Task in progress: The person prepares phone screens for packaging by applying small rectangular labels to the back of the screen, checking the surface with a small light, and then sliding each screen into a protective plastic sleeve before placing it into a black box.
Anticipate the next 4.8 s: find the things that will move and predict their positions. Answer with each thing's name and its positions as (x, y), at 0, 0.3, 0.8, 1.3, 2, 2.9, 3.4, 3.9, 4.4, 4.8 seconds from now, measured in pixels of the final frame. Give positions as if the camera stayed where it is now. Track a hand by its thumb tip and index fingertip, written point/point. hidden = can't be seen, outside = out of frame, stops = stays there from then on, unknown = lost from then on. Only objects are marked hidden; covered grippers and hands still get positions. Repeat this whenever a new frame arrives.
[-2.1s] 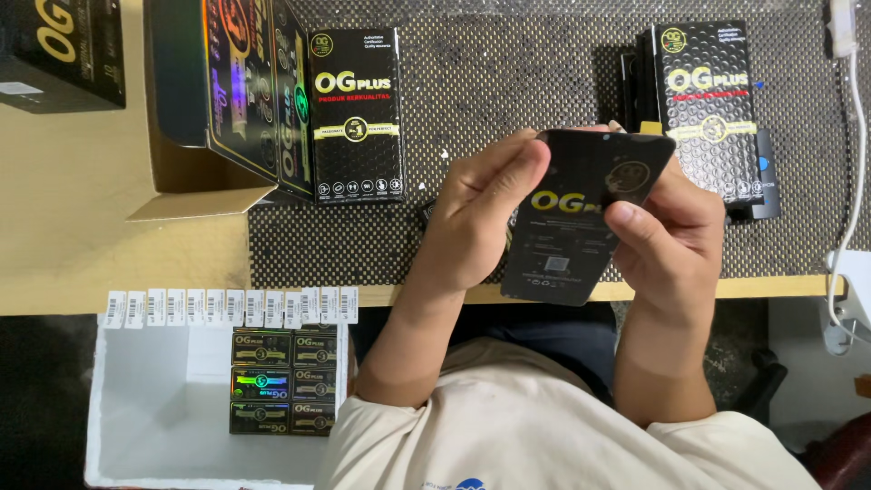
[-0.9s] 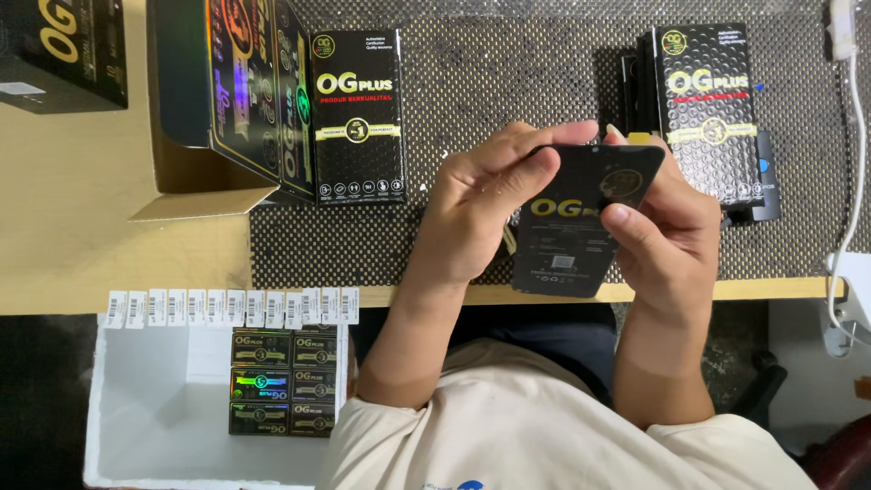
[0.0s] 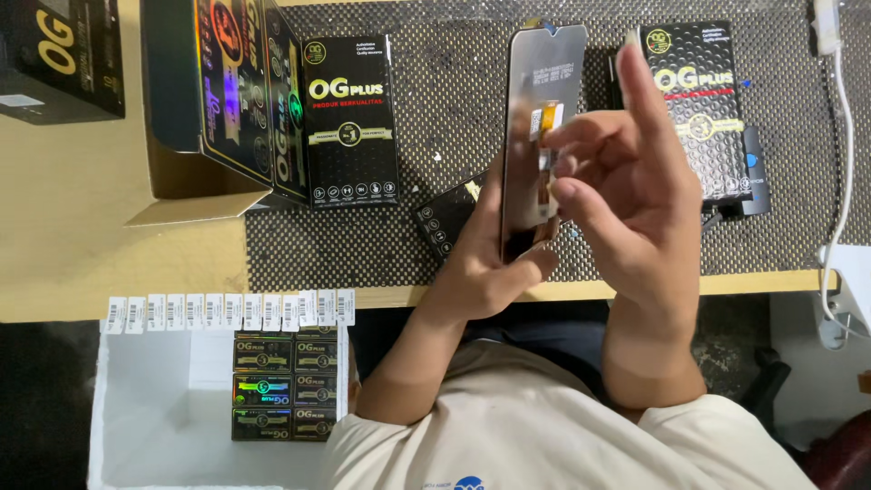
phone screen with orange flex cable: (542, 143) (535, 145) (473, 160) (385, 181) (296, 191) (563, 166) (556, 170) (510, 179) (514, 174) (518, 173)
black handheld scanner with blue button: (755, 170) (755, 170) (755, 170) (755, 170) (755, 170) (755, 170) (755, 170) (755, 170) (780, 176) outside
small white barcode label: (346, 306) (346, 306) (346, 306) hidden hidden (546, 208) (541, 200) (499, 209) (507, 202) (508, 200)
left hand: (558, 251)/(519, 118) (548, 268)/(513, 139) (512, 300)/(442, 181) (418, 327)/(364, 208) (368, 332)/(263, 217) (551, 308)/(504, 173) (547, 303)/(505, 179) (512, 304)/(460, 197) (527, 296)/(488, 183) (521, 294)/(492, 184)
right hand: (557, 176)/(632, 56) (558, 242)/(595, 130) (533, 287)/(520, 284) (418, 352)/(407, 353) (437, 329)/(405, 307) (530, 209)/(573, 166) (508, 193)/(642, 108) (839, 187)/(850, 168) (774, 196)/(787, 162) outside

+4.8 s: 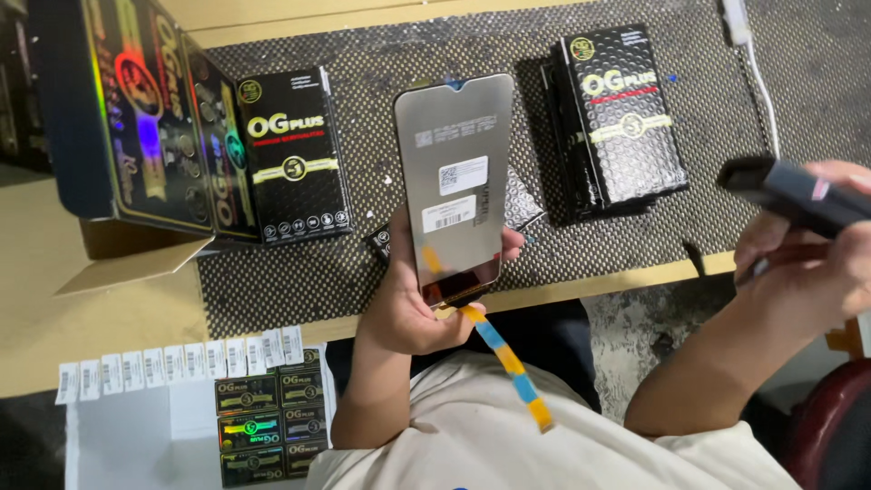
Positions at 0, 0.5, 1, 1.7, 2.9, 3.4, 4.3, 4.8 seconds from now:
phone screen with orange flex cable: (456, 188) (463, 187) (453, 183) (457, 161) (654, 117) (530, 165) hidden hidden
black OG Plus bubble sleeve: (514, 204) (514, 204) (514, 204) (514, 204) (508, 216) (478, 210) (339, 165) (286, 157)
black OG Plus bubble sleeve: (626, 117) (626, 117) (626, 117) (626, 117) (626, 117) (626, 117) (637, 101) (407, 195)
black handheld scanner with blue button: (803, 197) (601, 292) (708, 196) (692, 143) stops
small white barcode label: (449, 215) (434, 221) (426, 219) hidden hidden hidden hidden hidden
left hand: (474, 305)/(433, 201) (478, 302)/(436, 204) (467, 306)/(418, 194) (465, 238)/(451, 171) (538, 258)/(503, 154) (512, 236)/(446, 156) (373, 205)/(337, 166) (415, 238)/(344, 152)
right hand: (870, 223)/(813, 180) (604, 326)/(625, 298) (668, 179)/(730, 187) (735, 166)/(735, 151) (638, 158)/(631, 141) (554, 212)/(544, 163) (644, 116)/(680, 76) (643, 215)/(631, 223)

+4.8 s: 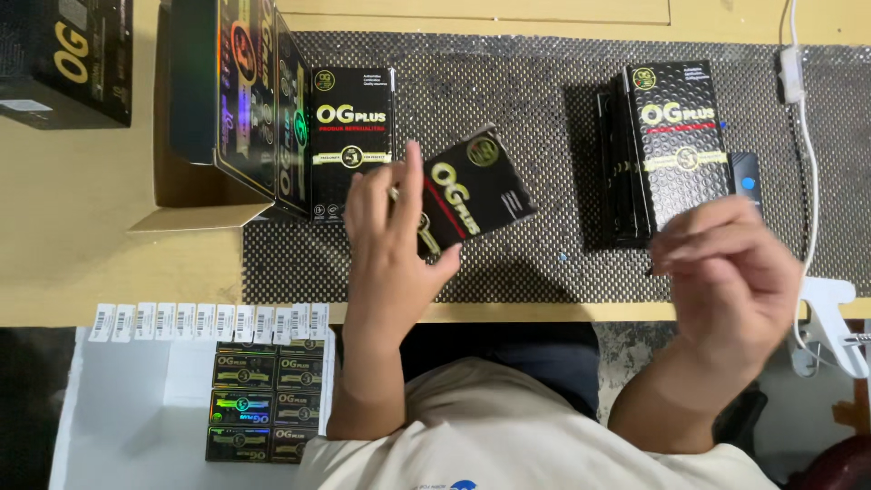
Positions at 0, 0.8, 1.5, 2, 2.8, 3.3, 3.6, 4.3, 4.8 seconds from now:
phone screen with orange flex cable: hidden hidden (591, 258) (514, 191) (508, 147) (504, 147) (506, 148) (481, 141) (485, 148)
black OG Plus bubble sleeve: (463, 197) (497, 262) (467, 212) stops
left hand: (458, 241)/(412, 147) (458, 288)/(489, 214) (477, 281)/(555, 223) (495, 281)/(508, 197) (501, 240)/(491, 158) (504, 242)/(486, 158) (504, 241)/(485, 156) (474, 255)/(460, 145) (476, 253)/(461, 143)
right hand: (692, 252)/(681, 257) (558, 278)/(554, 295) (682, 205)/(671, 244) (561, 232)/(567, 193) (496, 252)/(504, 219) (500, 245)/(508, 215) (502, 248)/(509, 216) (490, 307)/(481, 313) (497, 300)/(486, 302)

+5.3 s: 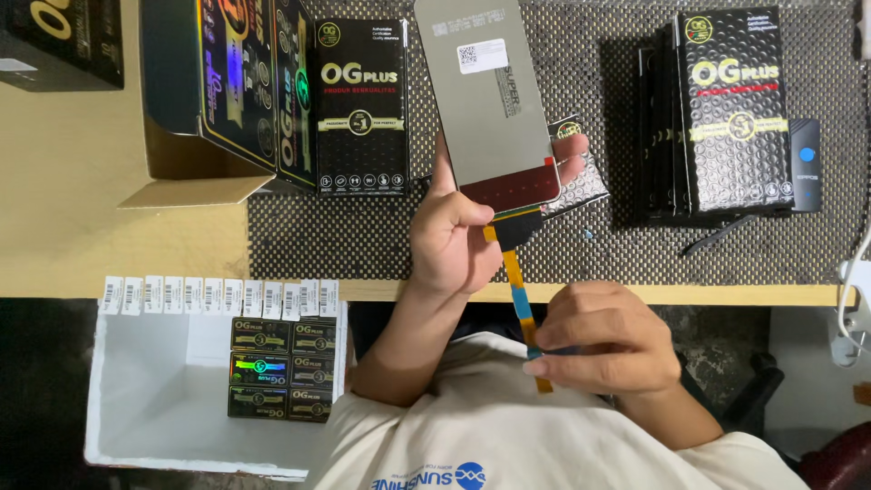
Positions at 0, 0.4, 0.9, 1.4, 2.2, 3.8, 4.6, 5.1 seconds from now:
phone screen with orange flex cable: (487, 98) (578, 164) (614, 149) (603, 180) (537, 91) (558, 115) (576, 140) (607, 165)
clear OG Plus protective film: hidden hidden (614, 149) (603, 180) (503, 246) (637, 256) (576, 140) (607, 165)
left hand: (490, 216)/(487, 96) (549, 310)/(548, 169) (571, 277)/(511, 157) (533, 287)/(515, 293) (523, 253)/(522, 220) (525, 236)/(530, 225) (532, 258)/(538, 219) (536, 288)/(536, 273)
right hand: (544, 362)/(534, 361) (648, 216)/(661, 219) (597, 196)/(595, 168) (737, 89)/(731, 92) (481, 330)/(489, 327) (817, 230)/(821, 225) (573, 286)/(524, 264) (773, 115)/(762, 37)

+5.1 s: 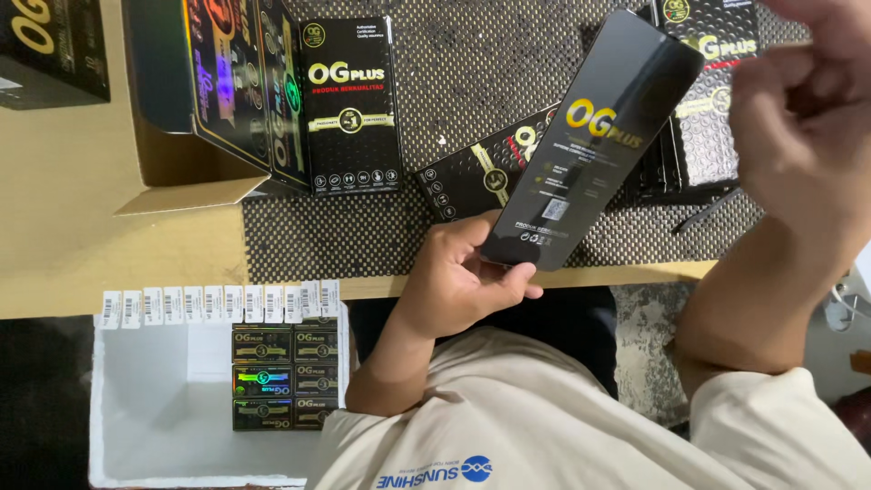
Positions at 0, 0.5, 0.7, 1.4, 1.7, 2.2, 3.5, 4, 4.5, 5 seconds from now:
phone screen with orange flex cable: (592, 143) (539, 116) (534, 117) (560, 122) (575, 119) (517, 120) (410, 197) (410, 223) (462, 185) (516, 162)
small white barcode label: (110, 309) (110, 309) (110, 309) (110, 309) (110, 309) (110, 309) (110, 309) (114, 307) (280, 239) (516, 176)
clear OG Plus protective film: (592, 143) (539, 116) (534, 117) (560, 122) (575, 119) hidden hidden hidden hidden hidden
left hand: (531, 269)/(529, 255) (515, 250)/(515, 219) (512, 254)/(510, 226) (533, 253)/(533, 227) (541, 253)/(516, 191) (492, 215)/(477, 123) (273, 359)/(254, 282) (113, 307)/(125, 310) (307, 284)/(286, 253) (503, 212)/(509, 197)
right hand: (748, 81)/(732, 6) (556, 249)/(567, 247) (534, 247)/(546, 198) (551, 216)/(543, 192) (563, 202)/(563, 175) (501, 237)/(521, 164) (433, 265)/(432, 262) (430, 274)/(430, 272) (475, 248)/(478, 246) (538, 210)/(562, 156)

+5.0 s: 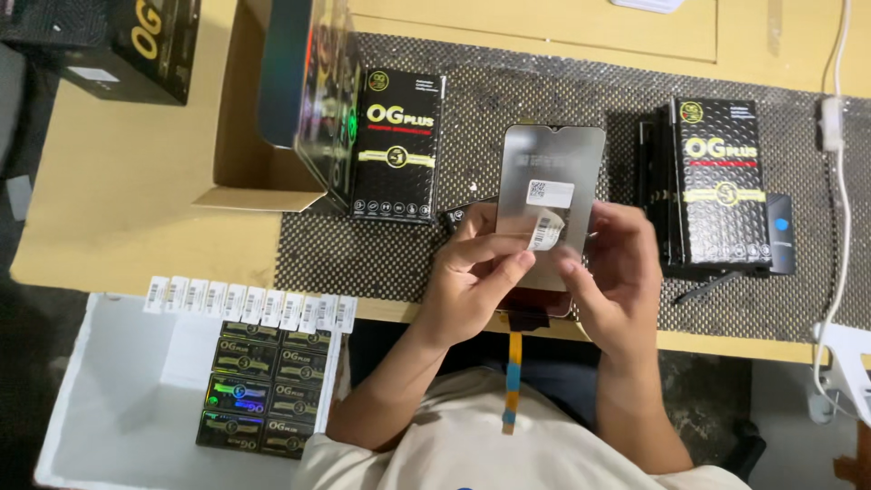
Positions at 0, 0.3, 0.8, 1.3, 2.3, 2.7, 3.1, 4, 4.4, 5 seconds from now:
phone screen with orange flex cable: (547, 218) (572, 224) (575, 225) (562, 222) (562, 247) (538, 225) (545, 223) (551, 214) stops
black handheld scanner with blue button: (780, 234) (780, 234) (780, 234) (780, 234) (780, 234) (781, 242) outside (627, 332) (656, 315) (775, 227)
small white barcode label: (546, 230) (581, 259) (565, 242) (547, 243) (543, 256) (523, 238) (530, 233) (531, 225) stops
left hand: (530, 259)/(538, 247) (553, 271)/(571, 251) (550, 267)/(525, 190) (539, 265)/(529, 205) (531, 306)/(543, 231) (512, 282)/(523, 220) (525, 279)/(532, 217) (501, 255)/(530, 208) (505, 266)/(524, 214) (515, 248)/(571, 236)
right hand: (561, 262)/(588, 219) (590, 258)/(586, 247) (565, 237)/(560, 220) (538, 235)/(566, 194) (632, 278)/(659, 234) (773, 268)/(799, 222) outside (619, 360)/(651, 327) (645, 337)/(689, 313) (775, 260)/(791, 221)

